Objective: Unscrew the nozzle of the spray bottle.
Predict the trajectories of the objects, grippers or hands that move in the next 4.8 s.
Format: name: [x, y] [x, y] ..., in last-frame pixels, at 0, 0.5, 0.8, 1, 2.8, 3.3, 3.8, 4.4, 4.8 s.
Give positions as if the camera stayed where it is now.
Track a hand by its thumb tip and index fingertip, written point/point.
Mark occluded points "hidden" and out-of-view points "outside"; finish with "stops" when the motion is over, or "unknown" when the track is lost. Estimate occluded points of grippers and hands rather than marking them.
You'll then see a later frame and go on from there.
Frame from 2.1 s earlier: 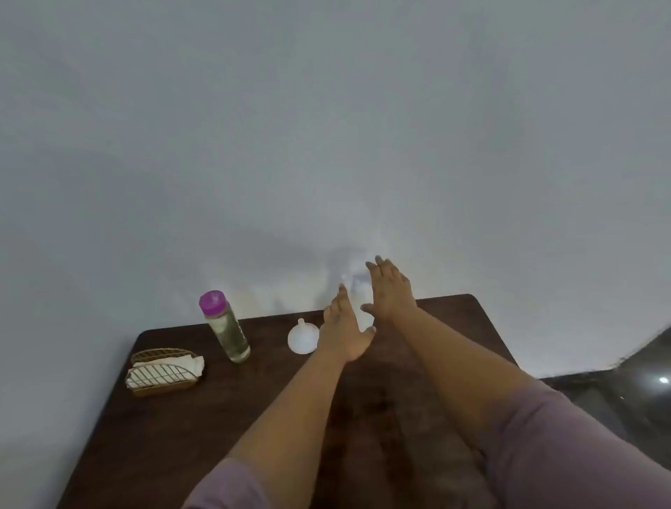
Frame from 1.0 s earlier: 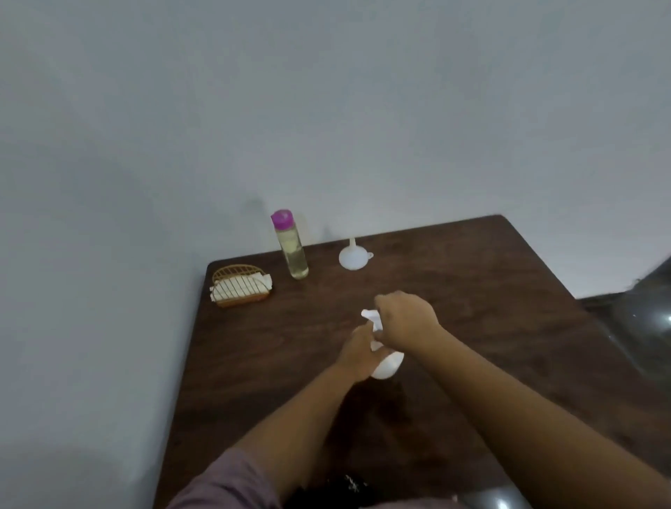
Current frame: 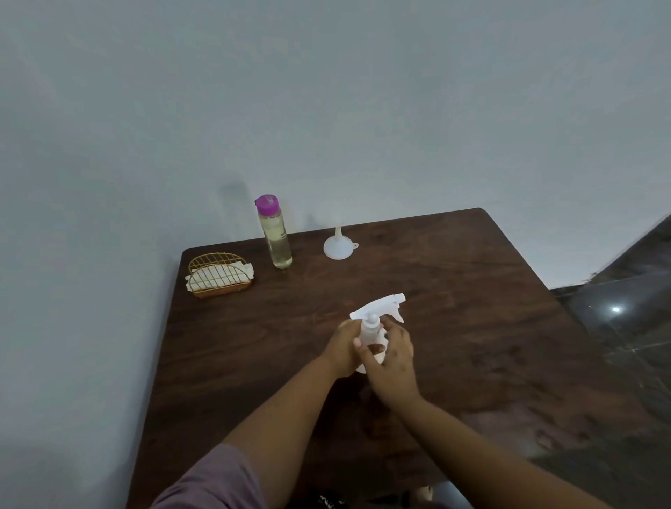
white spray nozzle with tube: [379, 309] [372, 301] [368, 302] [373, 303] [416, 263] [396, 365] [389, 387] [445, 400] [480, 358]
left hand: [381, 346]/[375, 338] [382, 342]/[375, 323] [386, 341]/[377, 323] [386, 340]/[374, 331] [379, 349]/[365, 319] [377, 353]/[365, 324] [378, 342]/[368, 343] [385, 349]/[364, 323] [381, 351]/[358, 323]
right hand: [353, 343]/[374, 324] [369, 322]/[377, 306] [360, 328]/[369, 313] [363, 338]/[372, 312] [403, 282]/[396, 265] [383, 369]/[379, 362] [409, 394]/[389, 356] [423, 385]/[424, 344] [456, 361]/[449, 340]

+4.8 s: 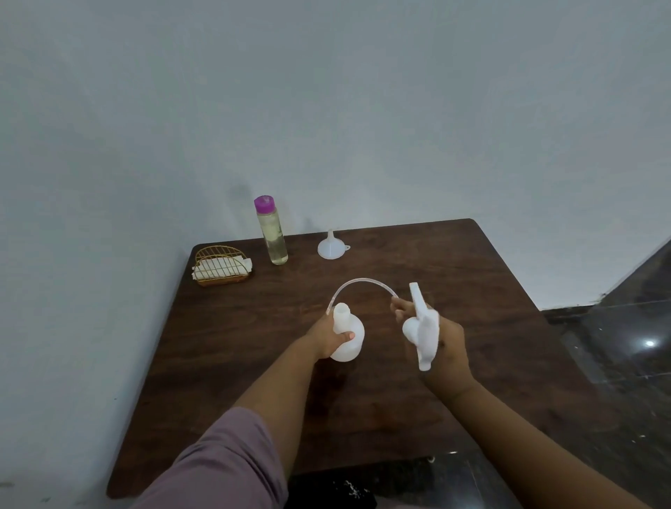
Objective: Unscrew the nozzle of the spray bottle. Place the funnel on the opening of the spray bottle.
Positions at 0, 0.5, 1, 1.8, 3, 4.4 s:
white spray nozzle with tube: [423, 330] [521, 307] [484, 335] [479, 324] [473, 333] hidden
left hand: [353, 335]/[337, 311] [353, 334]/[337, 307] [352, 337]/[339, 311] [351, 334]/[335, 309] [353, 334]/[342, 310] [318, 250]/[308, 231]
right hand: [404, 333]/[396, 313] [489, 294]/[463, 304] [465, 333]/[450, 338] [445, 333]/[446, 334] [429, 330]/[460, 333] [327, 258]/[349, 231]

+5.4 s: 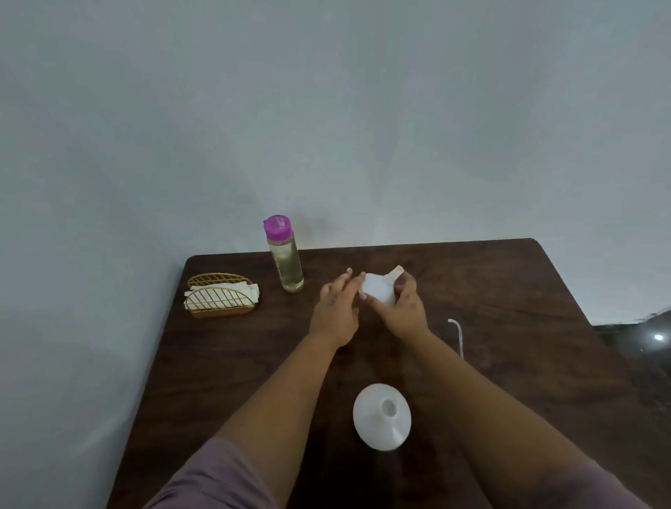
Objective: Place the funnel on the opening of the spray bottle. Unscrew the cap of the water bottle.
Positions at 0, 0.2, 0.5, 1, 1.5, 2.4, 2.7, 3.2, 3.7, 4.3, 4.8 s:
white plastic funnel: [380, 288] [391, 292] [413, 330] [438, 387] [406, 380] [391, 375] [391, 379] [390, 389] [395, 403] [393, 412] [393, 412]
left hand: [353, 306]/[362, 270] [365, 302]/[369, 273] [388, 329]/[385, 323] [406, 387]/[419, 387] [374, 380]/[375, 369] [360, 376]/[366, 369] [359, 378]/[367, 375] [362, 393]/[364, 384] [358, 396]/[364, 387] [336, 389]/[322, 369] [256, 293]/[249, 276]
right hand: [365, 294]/[402, 271] [380, 299]/[414, 275] [428, 326]/[433, 320] [473, 364]/[451, 350] [439, 362]/[418, 368] [421, 357]/[402, 359] [417, 360]/[403, 360] [410, 372]/[401, 363] [408, 382]/[410, 359] [419, 379]/[427, 351] [331, 288]/[340, 253]

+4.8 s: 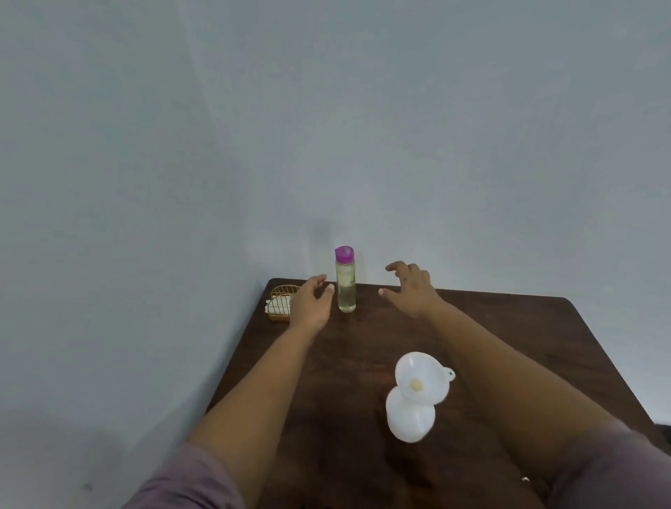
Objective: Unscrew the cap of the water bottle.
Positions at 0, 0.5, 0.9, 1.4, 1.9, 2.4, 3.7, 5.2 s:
clear water bottle: [346, 287] [342, 284] [342, 284] [328, 337] [339, 445] [343, 457] [341, 448] [341, 448]
purple bottle cap: [344, 254] [341, 254] [338, 257] [322, 302] [328, 415] hidden [321, 413] [313, 426]
left hand: [331, 284]/[326, 276] [324, 273]/[316, 266] [329, 284]/[318, 272] [338, 339]/[327, 314] [354, 437]/[333, 388] [356, 421]/[345, 401] [352, 448]/[362, 414] [351, 445]/[357, 409]
right hand: [381, 288]/[390, 268] [336, 270]/[339, 241] [342, 269]/[337, 251] [323, 318]/[313, 291] [336, 431]/[317, 390] [303, 404]/[327, 392] [312, 403]/[339, 401] [328, 441]/[309, 397]

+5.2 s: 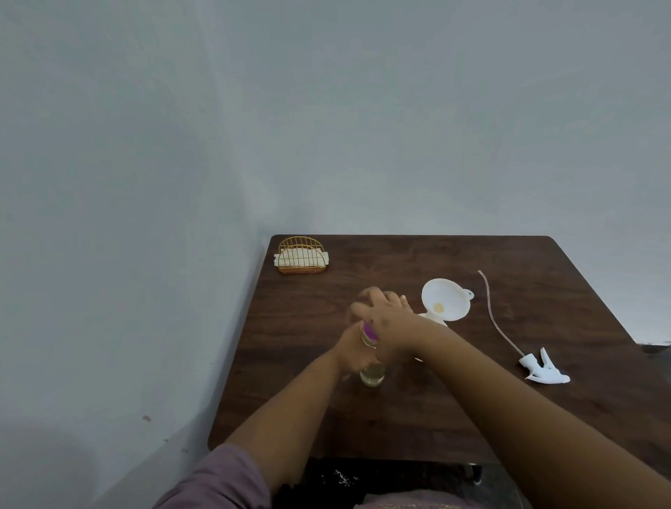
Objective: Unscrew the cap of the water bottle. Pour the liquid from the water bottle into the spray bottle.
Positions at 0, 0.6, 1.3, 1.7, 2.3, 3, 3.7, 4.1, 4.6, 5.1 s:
white spray bottle body: [431, 323] [431, 323] [431, 323] [431, 323] [431, 323] [431, 323] [431, 323] [431, 323] [442, 334] [443, 337]
clear water bottle: [372, 367] [372, 371] [373, 358] [375, 351] [374, 348] [385, 351] [472, 366] [499, 348] [512, 293] [482, 272]
purple bottle cap: [370, 331] [367, 321] [378, 323] [402, 322] [523, 391] stops
left hand: [385, 360]/[385, 332] [383, 358]/[385, 335] [386, 363]/[388, 343] [401, 361]/[386, 322] [402, 363]/[376, 326] [405, 373]/[394, 340] [475, 388]/[462, 347] [504, 384]/[481, 328] [469, 329]/[424, 272] [461, 320]/[426, 278]
right hand: [374, 351]/[350, 318] [354, 317]/[369, 300] [381, 338]/[361, 316] [383, 334]/[412, 311] [505, 400]/[525, 381] [393, 373]/[415, 341] [442, 375]/[453, 341] [468, 354]/[484, 329] [491, 301]/[493, 271] [470, 292]/[466, 268]

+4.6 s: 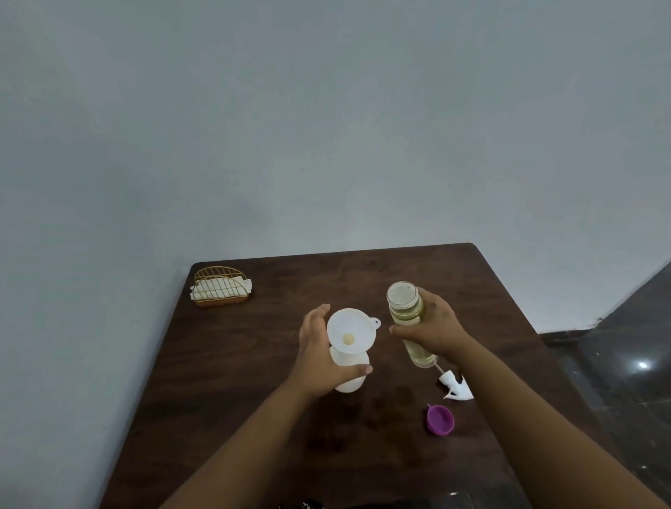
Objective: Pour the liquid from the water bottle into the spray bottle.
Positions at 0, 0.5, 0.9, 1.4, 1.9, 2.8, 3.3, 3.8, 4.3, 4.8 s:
clear water bottle: [411, 322] [386, 299] [374, 298] [376, 298] [379, 299] stops
left hand: [371, 365]/[329, 304] [367, 353]/[334, 309] stops
right hand: [391, 332]/[392, 301] [374, 322]/[370, 297] [367, 323]/[364, 300] [370, 320]/[366, 301] [373, 323]/[368, 302] stops

